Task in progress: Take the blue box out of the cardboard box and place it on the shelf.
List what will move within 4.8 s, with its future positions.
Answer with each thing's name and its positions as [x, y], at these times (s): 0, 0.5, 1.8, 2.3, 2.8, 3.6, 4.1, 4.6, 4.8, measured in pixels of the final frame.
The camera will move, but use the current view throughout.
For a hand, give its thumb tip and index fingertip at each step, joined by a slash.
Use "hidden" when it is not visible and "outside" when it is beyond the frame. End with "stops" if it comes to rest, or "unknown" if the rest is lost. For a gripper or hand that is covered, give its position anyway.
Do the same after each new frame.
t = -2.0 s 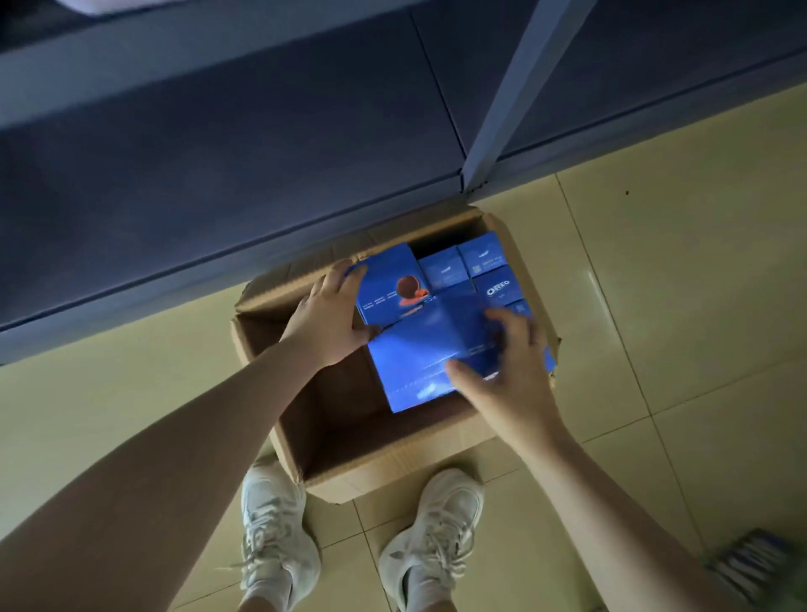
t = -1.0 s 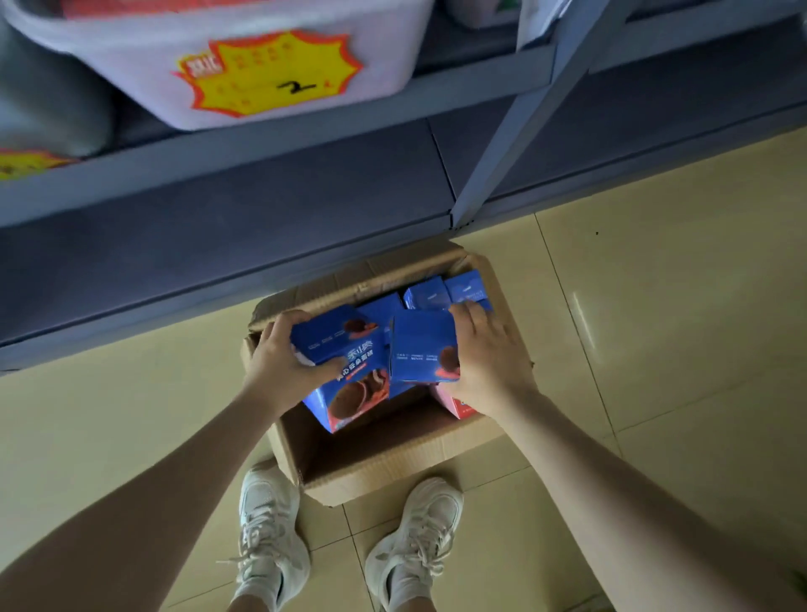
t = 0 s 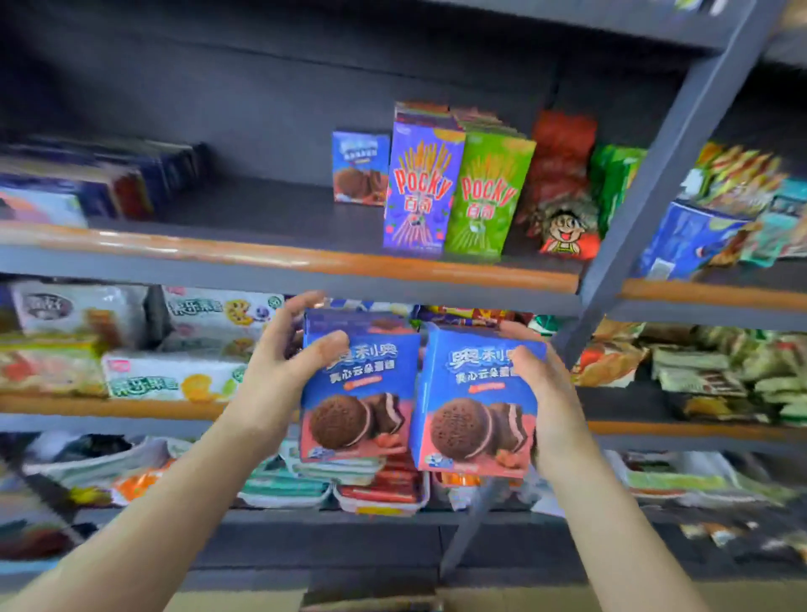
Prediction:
blue strawberry Oreo cake box: [359, 389] [297, 161] [275, 105] [275, 105] [315, 147] [317, 152] hidden hidden hidden
blue strawberry Oreo cake box: [479, 401] [379, 187] [314, 128] [340, 83] [357, 87] stops
left hand: [341, 342]/[331, 296] [294, 118]/[272, 77] [300, 161]/[308, 111] [345, 114]/[326, 85] [356, 126]/[343, 116] [320, 150]/[321, 124] [353, 488]/[364, 474] outside outside
right hand: [497, 355]/[499, 329] [421, 138]/[422, 125] [356, 95]/[378, 82] [348, 192]/[351, 180] [338, 204]/[375, 157] [340, 194]/[339, 180] [445, 491]/[438, 490] outside outside

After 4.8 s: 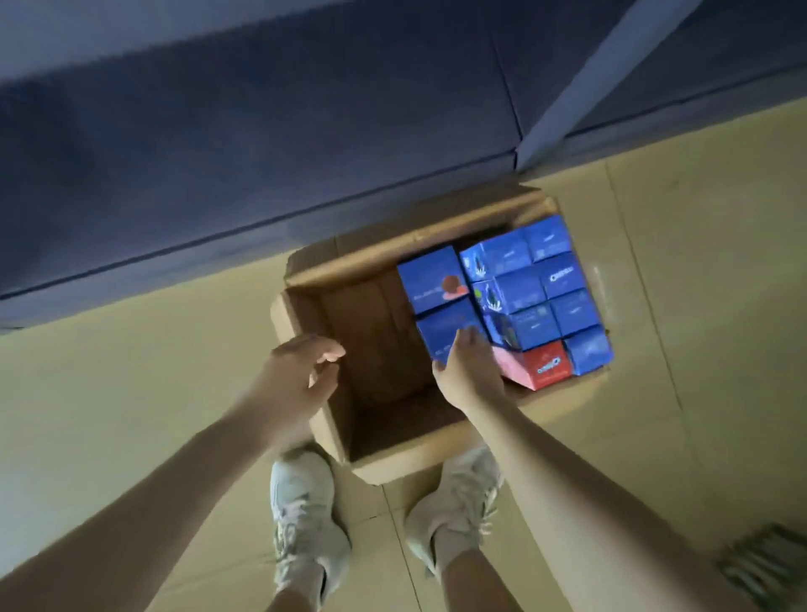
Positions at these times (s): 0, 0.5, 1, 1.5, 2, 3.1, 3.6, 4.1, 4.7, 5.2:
blue chocolate Oreo cake box: [449, 331] [430, 338] [370, 308] [338, 302] [321, 300] hidden hidden hidden hidden hidden
blue strawberry Oreo cake box: [432, 279] [432, 279] [432, 279] [431, 279] [436, 349] hidden hidden hidden hidden hidden
left hand: [327, 360]/[343, 345] [347, 360]/[360, 346] [371, 359]/[332, 273] [343, 331]/[298, 275] [328, 356]/[251, 259] unknown
right hand: [435, 356]/[464, 322] [412, 352]/[461, 305] [435, 295]/[427, 299] [415, 313]/[437, 278] [448, 365]/[465, 299] unknown

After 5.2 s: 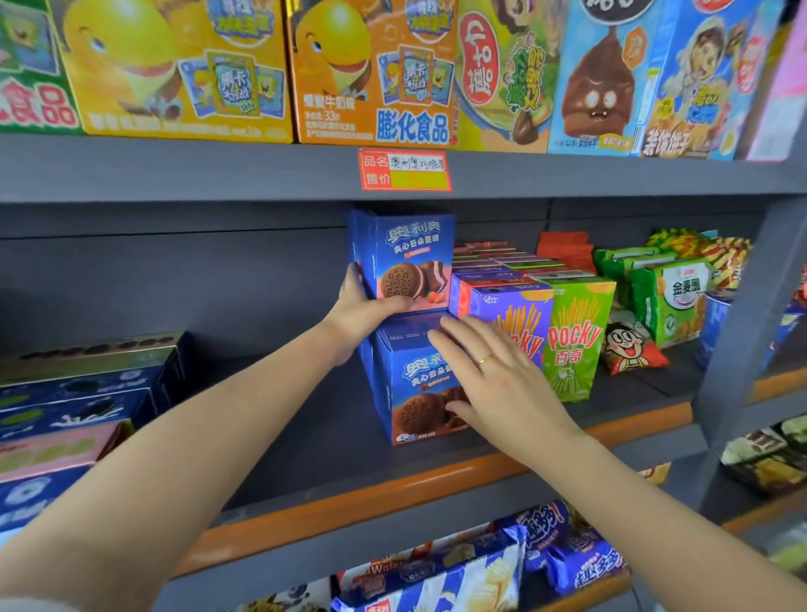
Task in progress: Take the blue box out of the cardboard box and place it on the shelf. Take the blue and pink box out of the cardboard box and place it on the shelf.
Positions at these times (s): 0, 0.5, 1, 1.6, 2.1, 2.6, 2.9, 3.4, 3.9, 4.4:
left hand: [420, 303]/[382, 272] [400, 294]/[364, 277] [429, 393]/[378, 334] [420, 397]/[376, 366] outside outside outside outside outside outside
right hand: [453, 423]/[442, 338] [468, 407]/[494, 312] [539, 435]/[535, 380] [560, 456]/[535, 407] outside outside outside outside outside outside

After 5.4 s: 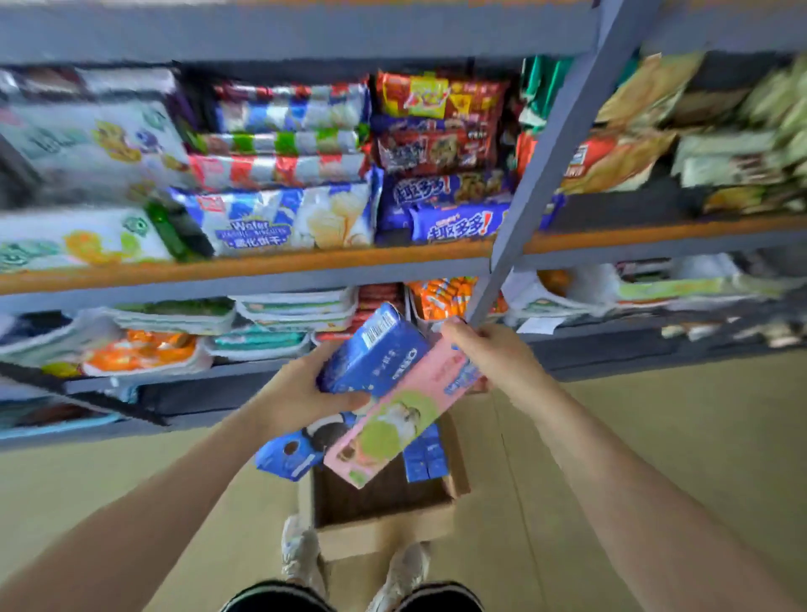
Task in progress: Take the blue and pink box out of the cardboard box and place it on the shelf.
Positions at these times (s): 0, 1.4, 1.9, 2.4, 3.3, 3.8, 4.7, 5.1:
long blue Oreo box: [351, 385] hidden outside outside outside outside outside outside
long pink Oreo box: [403, 414] outside outside outside stops
left hand: [370, 399]/[361, 353] outside outside outside outside outside outside outside
right hand: [445, 327]/[455, 364] outside outside outside outside outside outside outside

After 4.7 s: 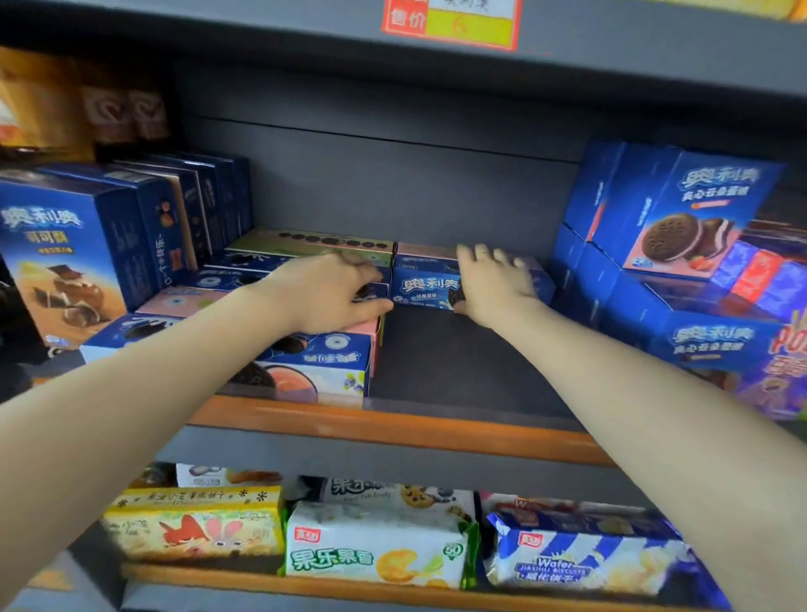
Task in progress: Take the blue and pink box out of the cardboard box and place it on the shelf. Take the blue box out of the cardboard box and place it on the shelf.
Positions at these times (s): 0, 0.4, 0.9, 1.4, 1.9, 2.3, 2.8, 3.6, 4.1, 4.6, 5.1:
left hand: [391, 299]/[382, 269] [400, 454]/[420, 410] outside outside outside outside outside outside outside outside outside
right hand: [453, 302]/[464, 249] [470, 448]/[476, 439] outside outside outside outside outside outside outside outside outside

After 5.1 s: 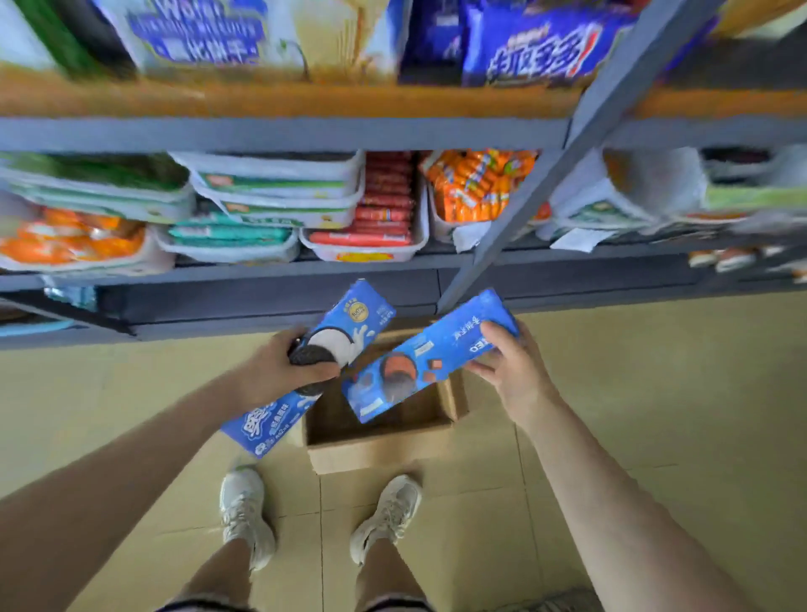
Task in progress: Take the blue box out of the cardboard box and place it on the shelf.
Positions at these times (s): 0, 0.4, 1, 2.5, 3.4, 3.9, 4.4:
long blue Oreo box: [310, 368] [36, 104] hidden hidden hidden hidden hidden
long blue chocolate Oreo box: [431, 355] [490, 169] hidden hidden hidden hidden hidden
left hand: [334, 374]/[326, 350] [96, 136]/outside unknown
right hand: [473, 326]/[481, 316] outside unknown

